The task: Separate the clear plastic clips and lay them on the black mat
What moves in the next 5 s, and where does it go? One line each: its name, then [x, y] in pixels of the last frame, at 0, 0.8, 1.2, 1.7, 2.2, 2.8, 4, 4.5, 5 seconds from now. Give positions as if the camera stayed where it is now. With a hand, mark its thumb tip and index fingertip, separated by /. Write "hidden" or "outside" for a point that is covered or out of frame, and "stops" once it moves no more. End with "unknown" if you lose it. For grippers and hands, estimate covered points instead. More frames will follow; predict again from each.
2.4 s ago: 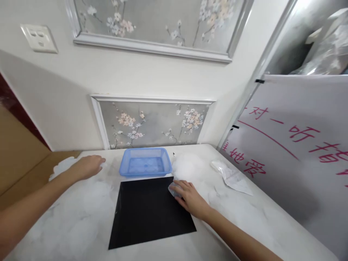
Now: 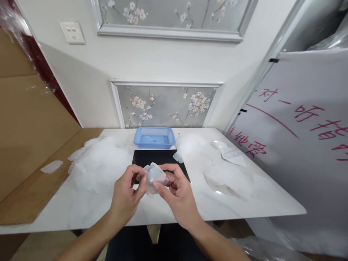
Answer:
clear plastic clip: [154, 178] [146, 212] [143, 213] [149, 211] [160, 172] [165, 161] [164, 164] stops
clear plastic clip: hidden hidden hidden hidden hidden [144, 158] [148, 164] stops
left hand: [146, 177]/[144, 175] [85, 241]/[101, 214] [133, 219]/[134, 196] [141, 200]/[149, 197] [118, 168]/[131, 164] [145, 152]/[141, 156] [147, 157]/[145, 159] stops
right hand: [154, 182]/[158, 171] [154, 209]/[152, 196] [157, 208]/[152, 198] [154, 207]/[153, 199] [160, 167]/[160, 167] [170, 157]/[168, 157] [168, 157]/[167, 160] stops

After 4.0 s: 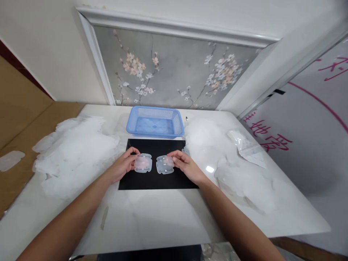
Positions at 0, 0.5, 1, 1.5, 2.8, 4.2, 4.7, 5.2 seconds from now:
clear plastic clip: [165, 165] [165, 164] [166, 164] [164, 164] [166, 162] [166, 157] [166, 161] [154, 155]
left hand: [141, 154]/[138, 155] [141, 154]/[138, 155] [141, 154]/[138, 154] [141, 154]/[138, 154] [141, 155]/[137, 154] [145, 161]/[145, 155] [136, 149]/[144, 157] [141, 157]/[142, 157]
right hand: [172, 157]/[168, 157] [172, 156]/[169, 157] [172, 157]/[168, 157] [170, 163]/[166, 158] [170, 161]/[166, 154] [168, 164]/[164, 158] [169, 164]/[170, 165] [165, 158]/[162, 155]

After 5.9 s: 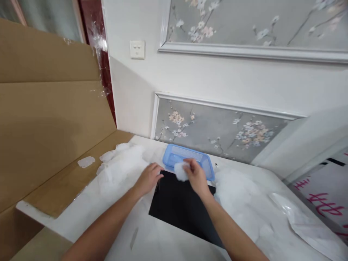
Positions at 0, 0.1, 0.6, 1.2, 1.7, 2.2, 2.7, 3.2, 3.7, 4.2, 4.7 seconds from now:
clear plastic clip: [181, 171] [187, 160] [192, 159] stops
clear plastic clip: hidden hidden hidden [178, 176] [177, 182] [189, 189] [198, 197] [200, 199] [204, 201] stops
clear plastic clip: hidden hidden hidden hidden hidden [171, 186] [188, 195] [180, 192] [180, 193] stops
left hand: [162, 176]/[164, 173] [157, 173]/[159, 168] [158, 163]/[158, 164] [173, 187]/[179, 180] [170, 191]/[173, 177] [170, 185]/[175, 184] [182, 187]/[183, 191] [179, 190]/[181, 177] [178, 192]/[182, 178] [178, 195]/[184, 180] [181, 193]/[184, 181]
right hand: [184, 166]/[183, 162] [189, 157]/[189, 153] [181, 182]/[176, 178] [191, 191]/[187, 188] [188, 188]/[186, 184] [193, 187]/[193, 184] [207, 199]/[203, 193] [208, 197]/[204, 195] [211, 198]/[204, 193] stops

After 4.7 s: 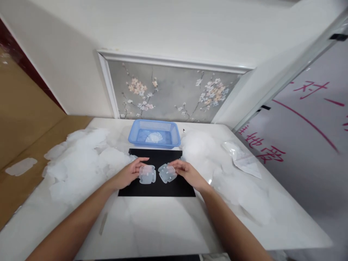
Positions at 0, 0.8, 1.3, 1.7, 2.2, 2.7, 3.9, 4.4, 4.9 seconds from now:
clear plastic clip: [147, 174] [149, 174] [149, 174] [148, 175] [151, 166] [147, 167] [147, 168] [147, 168] [132, 173]
left hand: [145, 174]/[149, 160] [145, 176]/[151, 161] [145, 178]/[152, 162] [142, 179]/[153, 164] [147, 165]/[146, 167] [145, 160]/[147, 159] [142, 158]/[147, 158] [143, 159]/[148, 159] [133, 183]/[141, 167]
right hand: [173, 170]/[169, 166] [177, 171]/[171, 165] [176, 173]/[171, 164] [174, 175]/[169, 169] [173, 165]/[172, 162] [177, 155]/[170, 160] [171, 166]/[171, 166] [178, 158]/[176, 155] [141, 170]/[141, 164]

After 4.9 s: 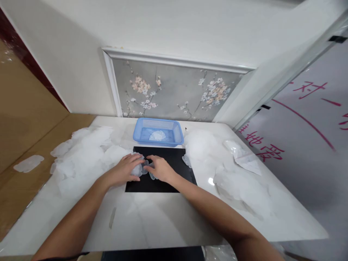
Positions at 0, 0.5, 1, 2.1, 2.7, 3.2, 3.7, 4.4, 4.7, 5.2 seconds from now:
clear plastic clip: hidden [179, 177] [174, 166] [178, 170] [178, 175] [177, 177] [176, 177] [171, 169] [171, 169] [172, 166]
clear plastic clip: hidden [160, 169] [159, 168] [160, 171] [161, 172] [154, 171] [150, 167] stops
left hand: [139, 179]/[145, 163] [155, 179]/[157, 172] [144, 168]/[152, 161] [155, 175]/[158, 175] [159, 179]/[160, 178] [152, 159]/[151, 166] [145, 155]/[150, 158] [145, 152]/[152, 156] stops
right hand: [146, 166]/[146, 161] [169, 170]/[170, 166] [177, 164]/[175, 162] [180, 166]/[175, 162] [179, 163]/[176, 164] [177, 187]/[173, 174] [176, 187]/[175, 182] [176, 160]/[174, 159] [176, 161]/[174, 159] [176, 166]/[174, 158]

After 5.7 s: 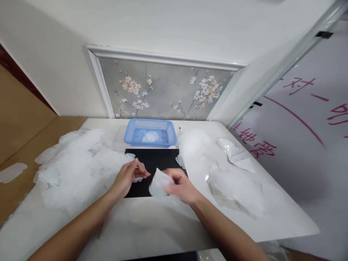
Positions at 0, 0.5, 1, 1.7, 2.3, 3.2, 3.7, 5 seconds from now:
clear plastic clip: [160, 183] [165, 185] [153, 163] [154, 163] [158, 168] [161, 168] stops
clear plastic clip: [137, 176] [136, 175] [135, 174] [135, 174] [135, 174] [137, 173] [142, 165] [146, 174]
clear plastic clip: hidden [151, 193] [121, 171] [133, 168] [135, 161] hidden hidden [128, 161]
left hand: [140, 158]/[143, 170] [156, 185]/[154, 179] [124, 153]/[130, 161] [136, 163]/[134, 165] [133, 161]/[133, 154] [137, 170]/[140, 164] [138, 157]/[143, 158] [127, 154]/[126, 141]
right hand: [159, 192]/[167, 189] [153, 188]/[162, 187] [159, 173]/[159, 175] [158, 170]/[158, 168] [159, 164]/[155, 160] [171, 166]/[159, 159] [188, 148]/[211, 136] [220, 142]/[262, 136]

